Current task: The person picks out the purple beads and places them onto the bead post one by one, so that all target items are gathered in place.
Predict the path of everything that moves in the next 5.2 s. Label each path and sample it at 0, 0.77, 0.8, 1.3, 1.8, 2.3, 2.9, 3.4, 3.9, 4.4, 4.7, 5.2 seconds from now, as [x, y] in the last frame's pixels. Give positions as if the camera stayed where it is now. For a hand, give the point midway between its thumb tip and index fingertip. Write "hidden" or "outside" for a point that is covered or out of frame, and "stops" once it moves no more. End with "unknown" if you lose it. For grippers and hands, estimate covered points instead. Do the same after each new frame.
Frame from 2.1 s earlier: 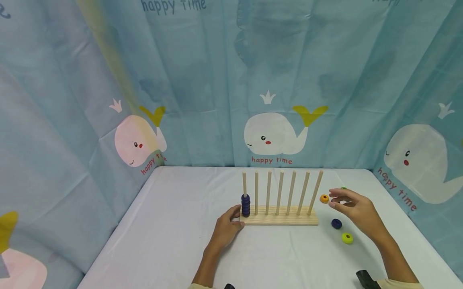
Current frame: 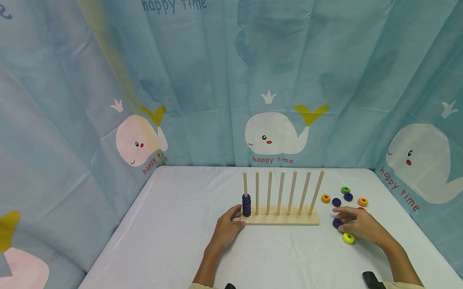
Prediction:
purple bead: [338, 223] [336, 212] [336, 212] [332, 206] [320, 200] [308, 194] [295, 187] [283, 182] [272, 178] [262, 175] [257, 173] [250, 173]
right hand: [333, 222] [332, 212] [332, 211] [329, 207] [317, 200] [306, 195] [293, 189] [281, 184] [269, 180] [258, 176] [253, 174] [246, 174]

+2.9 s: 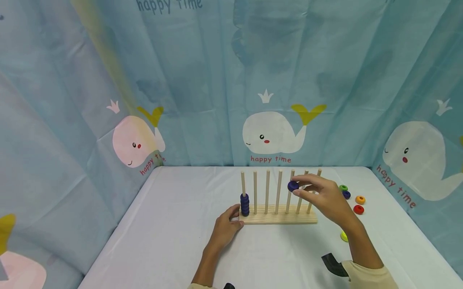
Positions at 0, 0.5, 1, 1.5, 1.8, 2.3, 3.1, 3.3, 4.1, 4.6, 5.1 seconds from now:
purple bead: [293, 186] [281, 181] [270, 177] [260, 175] [255, 172] [248, 173] [244, 169] [244, 170] [243, 170] [244, 192] [244, 192]
right hand: [291, 188] [279, 183] [267, 180] [256, 176] [251, 174] [243, 173] [240, 171] [239, 171] [239, 171] [241, 171] [256, 169]

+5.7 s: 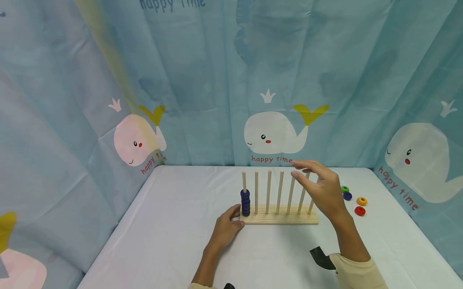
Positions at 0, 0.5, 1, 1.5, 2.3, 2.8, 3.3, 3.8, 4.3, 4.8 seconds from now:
right hand: [291, 171] [312, 172] [323, 174] [330, 172] [332, 181] [332, 189] [331, 193] [330, 199] [330, 204] [331, 198]

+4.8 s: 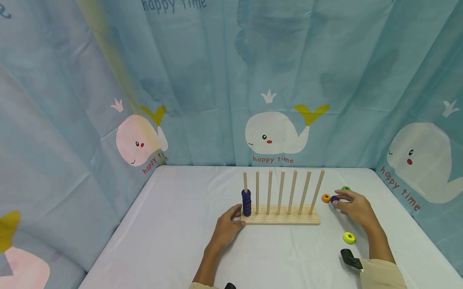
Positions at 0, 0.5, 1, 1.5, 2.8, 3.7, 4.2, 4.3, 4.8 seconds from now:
purple bead: [335, 199] [335, 192] [334, 185] [334, 178] [320, 162] [287, 163] [271, 165] [267, 165] [255, 168]
right hand: [332, 198] [333, 193] [333, 184] [333, 178] [318, 164] [284, 165] [267, 167] [264, 167] [251, 169]

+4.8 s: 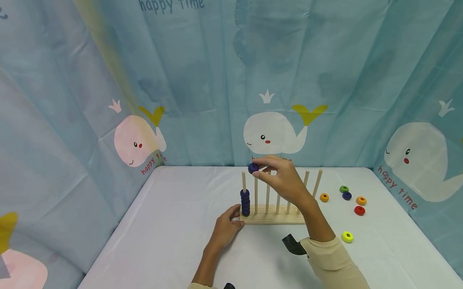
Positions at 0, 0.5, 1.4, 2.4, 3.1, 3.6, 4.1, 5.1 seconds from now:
purple bead: [253, 169] [247, 169] [245, 170] [244, 188] stops
right hand: [249, 169] [243, 171] [240, 171] [259, 169] [297, 170] [319, 170] [330, 169] [342, 179]

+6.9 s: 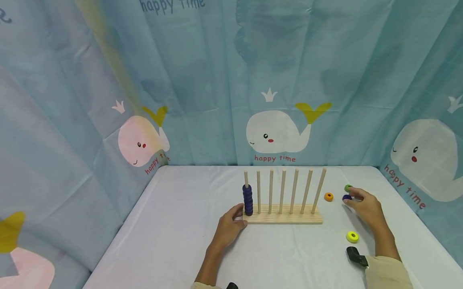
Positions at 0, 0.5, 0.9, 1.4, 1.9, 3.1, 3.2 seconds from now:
purple bead: [347, 197] [345, 200] [345, 197] [345, 189] [343, 181] [339, 169] [338, 168]
right hand: [345, 196] [344, 201] [344, 197] [343, 189] [342, 180] [338, 169] [338, 169]

